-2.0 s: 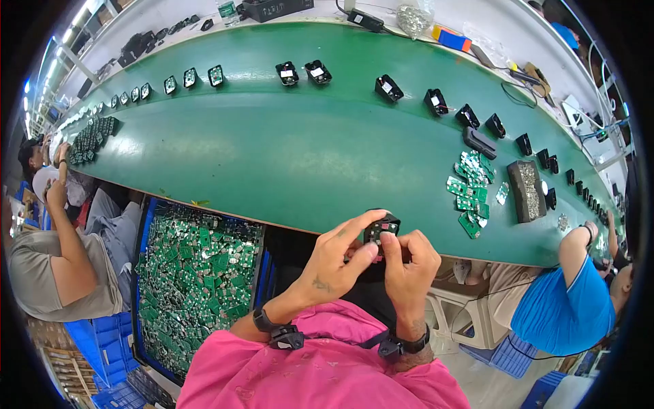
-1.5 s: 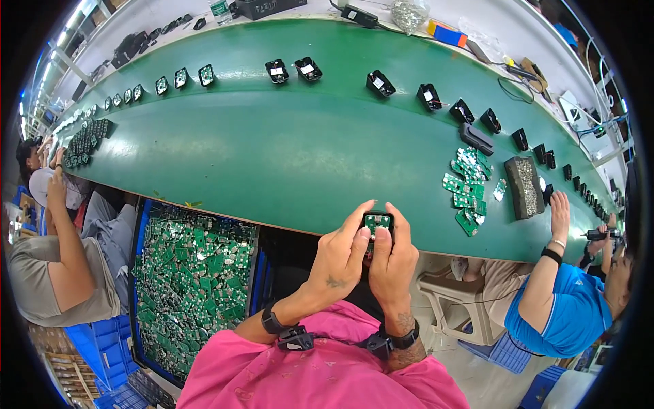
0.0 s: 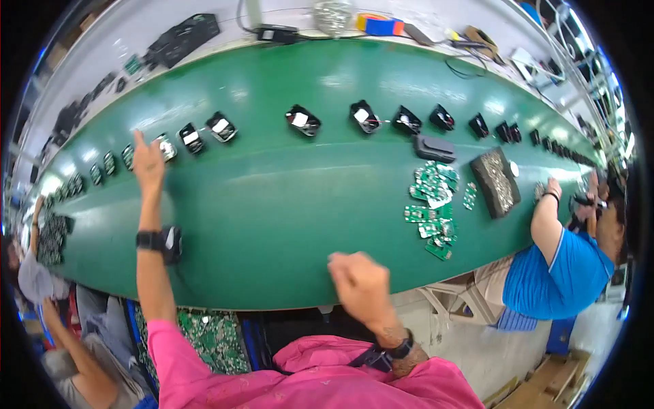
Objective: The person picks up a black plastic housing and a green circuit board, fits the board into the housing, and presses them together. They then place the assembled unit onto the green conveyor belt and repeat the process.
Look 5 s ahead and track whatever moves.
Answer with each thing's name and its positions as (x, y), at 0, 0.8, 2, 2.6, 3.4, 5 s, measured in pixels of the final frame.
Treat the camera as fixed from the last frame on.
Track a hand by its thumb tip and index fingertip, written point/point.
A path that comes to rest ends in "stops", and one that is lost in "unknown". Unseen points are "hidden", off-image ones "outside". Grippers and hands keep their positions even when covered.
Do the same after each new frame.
black plastic housing: (191, 138) (309, 258) (345, 282) (350, 278) stops
green circuit board: hidden (376, 254) (355, 309) (357, 277) (350, 278) (359, 284)
left hand: (158, 140)/(138, 131) (320, 280)/(298, 233) (356, 304)/(337, 253) (355, 305)/(345, 257) (350, 297)/(353, 262) (346, 308)/(362, 279)
right hand: (335, 265)/(337, 252) (387, 257)/(383, 249) (369, 311)/(365, 301) (374, 288)/(375, 278) (357, 300)/(349, 293) (364, 306)/(366, 305)

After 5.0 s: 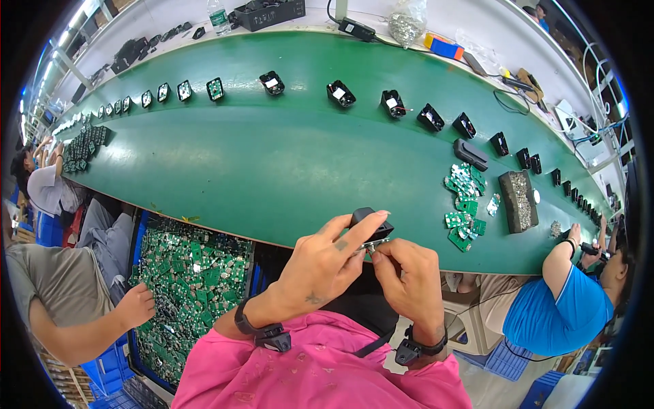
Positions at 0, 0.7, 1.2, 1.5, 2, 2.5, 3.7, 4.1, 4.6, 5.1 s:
black plastic housing: (371, 225) (361, 231) (368, 243) (376, 248) (375, 254) (373, 248) (280, 84) stops
green circuit board: (375, 244) (360, 243) (376, 255) (373, 261) (374, 257) (373, 248) (280, 83) stops
black plastic housing: (272, 83) (272, 83) (272, 83) (272, 83) (272, 83) (272, 83) (272, 83) (247, 83) (353, 200) (348, 201)
green circuit board: hidden hidden hidden hidden hidden hidden hidden hidden (461, 225) (350, 231)
left hand: (359, 252)/(383, 215) (362, 262)/(364, 213) (364, 263)/(372, 221) (360, 261)/(381, 226) (366, 257)/(378, 234) (365, 247)/(370, 227) (269, 85)/(257, 61) (243, 101)/(227, 82) (351, 221)/(337, 177) (333, 229)/(335, 220)
right hand: (376, 255)/(379, 255) (376, 247)/(378, 250) (378, 256)/(381, 267) (374, 261)/(380, 270) (377, 257)/(385, 269) (377, 245)/(385, 241) (344, 220)/(347, 213) (460, 236)/(472, 231) (455, 224)/(467, 207) (360, 237)/(359, 237)

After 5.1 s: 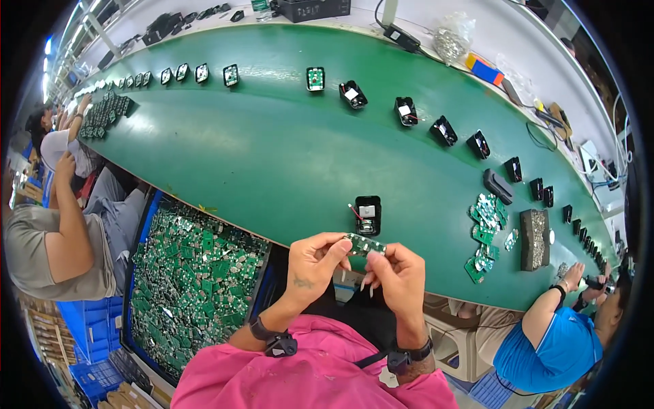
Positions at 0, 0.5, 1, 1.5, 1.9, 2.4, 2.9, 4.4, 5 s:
black plastic housing: (368, 215) (368, 215) (375, 210) (382, 225) (373, 237) (360, 255) (360, 256) (380, 260) (392, 256)
green circuit board: (364, 246) (380, 202) (381, 200) (410, 202) (398, 214) (384, 241) (374, 255) (368, 259) (379, 260)
left hand: (348, 243)/(351, 233) (363, 222)/(363, 205) (365, 228)/(376, 209) (372, 218)/(388, 202) (360, 228)/(373, 205) (355, 238)/(366, 224) (356, 245)/(362, 225) (372, 263)/(377, 231) (369, 263)/(375, 220)
right hand: (373, 254)/(373, 253) (393, 207)/(386, 220) (394, 206)/(384, 212) (422, 209)/(412, 212) (409, 221)/(398, 225) (400, 245)/(394, 258) (388, 257)/(383, 272) (372, 258)/(379, 254) (386, 271)/(389, 267)

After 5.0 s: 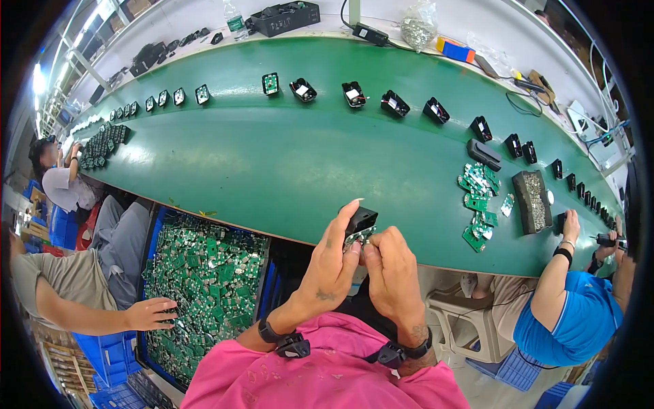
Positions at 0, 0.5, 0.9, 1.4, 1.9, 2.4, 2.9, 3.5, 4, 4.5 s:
black plastic housing: (361, 224) (380, 231) (385, 227) (398, 235) (412, 232) (420, 234) (415, 229) (420, 242) (441, 229) (434, 236)
green circuit board: (360, 238) (377, 246) (385, 243) (398, 250) (409, 248) (417, 251) (412, 242) (437, 249) (437, 244) (434, 240)
left hand: (351, 244)/(349, 200) (363, 256)/(370, 204) (371, 256)/(370, 206) (380, 261)/(380, 210) (389, 262)/(392, 205) (397, 262)/(407, 210) (396, 256)/(398, 205) (411, 256)/(418, 218) (410, 251)/(421, 213) (413, 240)/(412, 220)
right hand: (369, 249)/(372, 244) (380, 259)/(384, 260) (390, 252)/(386, 252) (400, 255)/(396, 255) (403, 260)/(408, 259) (406, 261)/(409, 262) (414, 249)/(415, 251) (429, 248)/(424, 258) (427, 242)/(429, 251) (425, 242)/(431, 255)

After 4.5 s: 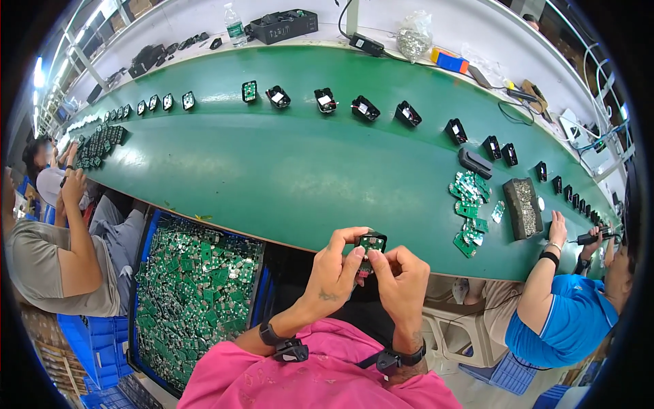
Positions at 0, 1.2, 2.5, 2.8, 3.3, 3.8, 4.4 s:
black plastic housing: (372, 246) (341, 197) (226, 105) stops
green circuit board: (371, 251) (340, 196) (226, 104) stops
black plastic housing: (278, 97) (278, 97) (342, 179) (359, 193) (362, 207) (386, 234) (399, 240)
left hand: (360, 249)/(362, 230) (324, 189)/(326, 179) (337, 197)/(343, 157) (360, 206)/(345, 169) (355, 206)/(358, 194) (381, 253)/(392, 222) (395, 250)/(406, 248)
right hand: (374, 252)/(383, 265) (346, 206)/(353, 187) (468, 197)/(475, 189) (474, 200)/(483, 193) (371, 198)/(370, 196) (424, 231)/(421, 219) (495, 245)/(490, 245)

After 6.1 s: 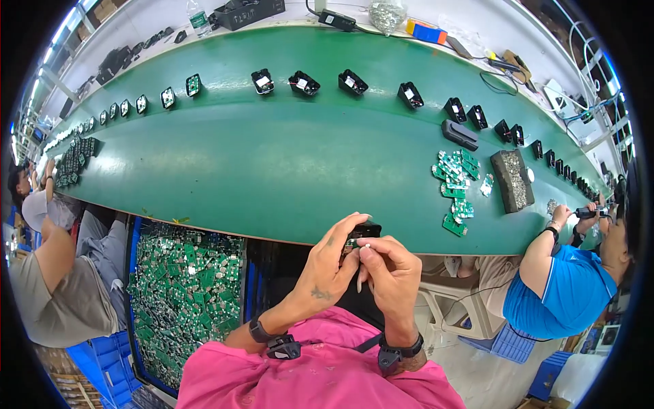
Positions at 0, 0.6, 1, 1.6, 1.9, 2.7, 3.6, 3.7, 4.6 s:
black plastic housing: (364, 234) (357, 220) (361, 223) (359, 222) (357, 221) (363, 235) (361, 232) (359, 231) (347, 218)
green circuit board: (358, 244) (362, 239) (369, 237) (361, 242) (361, 243) (362, 244) (363, 239) (359, 236) (347, 216)
left hand: (356, 252)/(361, 218) (346, 247)/(354, 204) (344, 254)/(366, 208) (345, 249)/(359, 201) (346, 251)/(362, 204) (355, 261)/(364, 220) (352, 248)/(361, 218) (350, 238)/(355, 214) (335, 218)/(337, 200)
right hand: (366, 250)/(360, 238) (366, 251)/(369, 249) (368, 252)/(370, 249) (367, 250)/(368, 245) (361, 252)/(365, 250) (373, 244)/(374, 244) (372, 232)/(378, 242) (369, 229)/(375, 235) (352, 216)/(353, 194)

